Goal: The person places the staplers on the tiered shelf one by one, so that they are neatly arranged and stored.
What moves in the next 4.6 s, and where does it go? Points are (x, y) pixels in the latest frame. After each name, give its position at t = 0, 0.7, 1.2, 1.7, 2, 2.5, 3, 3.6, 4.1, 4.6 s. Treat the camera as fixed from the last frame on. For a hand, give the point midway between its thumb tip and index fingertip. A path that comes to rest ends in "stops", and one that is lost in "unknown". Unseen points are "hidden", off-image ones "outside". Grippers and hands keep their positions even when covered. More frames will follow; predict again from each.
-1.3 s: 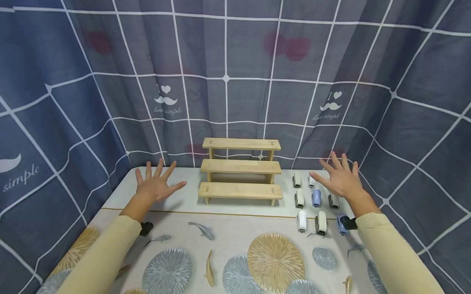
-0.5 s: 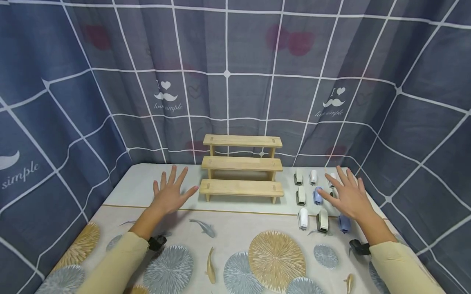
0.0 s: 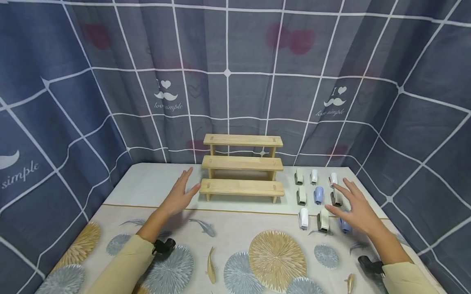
small blue stapler: (344, 225) (344, 225) (344, 225) (345, 220) (345, 220) (345, 220) (345, 220) (345, 220) (341, 218) (331, 213)
left hand: (192, 176) (197, 182) (200, 183) stops
right hand: (332, 196) (339, 205) (342, 211) (343, 219) (345, 221) (346, 223) (346, 225) (345, 225) (341, 221) (331, 215)

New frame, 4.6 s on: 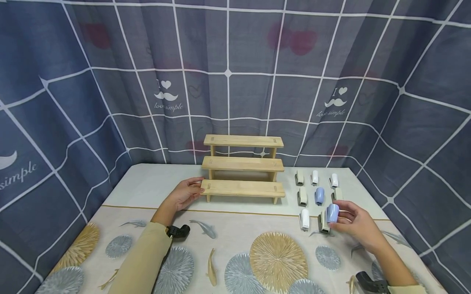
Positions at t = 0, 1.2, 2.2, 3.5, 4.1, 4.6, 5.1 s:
small blue stapler: (333, 214) (287, 200) (257, 177) (225, 139) (221, 134) stops
right hand: (332, 216) (286, 202) (254, 178) (222, 140) (218, 135) stops

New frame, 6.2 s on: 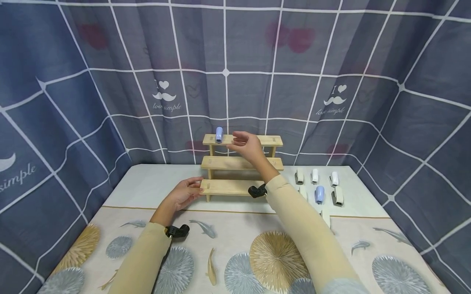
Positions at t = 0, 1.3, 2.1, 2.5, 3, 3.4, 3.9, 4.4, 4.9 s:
right hand: (228, 139) (275, 175) (305, 192) (316, 202) (322, 210) (323, 217) (324, 219) stops

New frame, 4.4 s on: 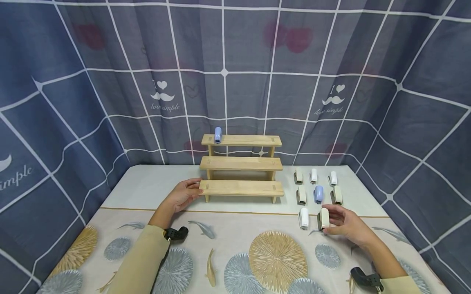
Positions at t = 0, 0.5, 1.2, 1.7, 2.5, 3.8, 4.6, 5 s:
small cream stapler: (324, 219) (323, 219) (322, 214) (313, 206) (283, 193) (248, 160) (238, 139) (239, 134)
right hand: (324, 220) (324, 222) (322, 216) (314, 209) (282, 194) (246, 160) (236, 139) (237, 133)

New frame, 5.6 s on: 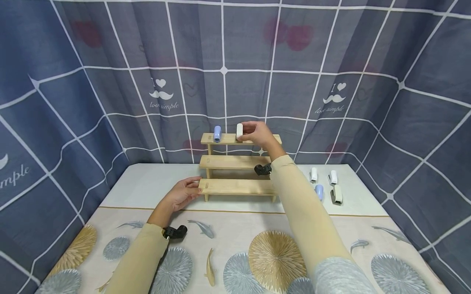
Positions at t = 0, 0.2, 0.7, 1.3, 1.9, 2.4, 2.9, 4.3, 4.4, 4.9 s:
right hand: (237, 132) (236, 132) (236, 132) (236, 133) (241, 132) (251, 140) (265, 153) (296, 188) (298, 191) (302, 205)

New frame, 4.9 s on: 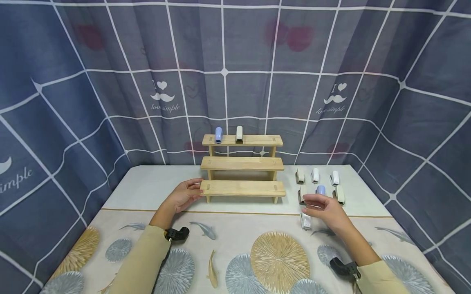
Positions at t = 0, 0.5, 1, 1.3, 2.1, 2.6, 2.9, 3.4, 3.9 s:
small white stapler: (305, 219) (305, 219) (306, 218) (306, 218) (306, 218) (303, 215) (300, 211) (296, 207) (290, 202)
right hand: (304, 206) (304, 216) (304, 219) (305, 220) (304, 221) (303, 217) (300, 214) (296, 209) (290, 203)

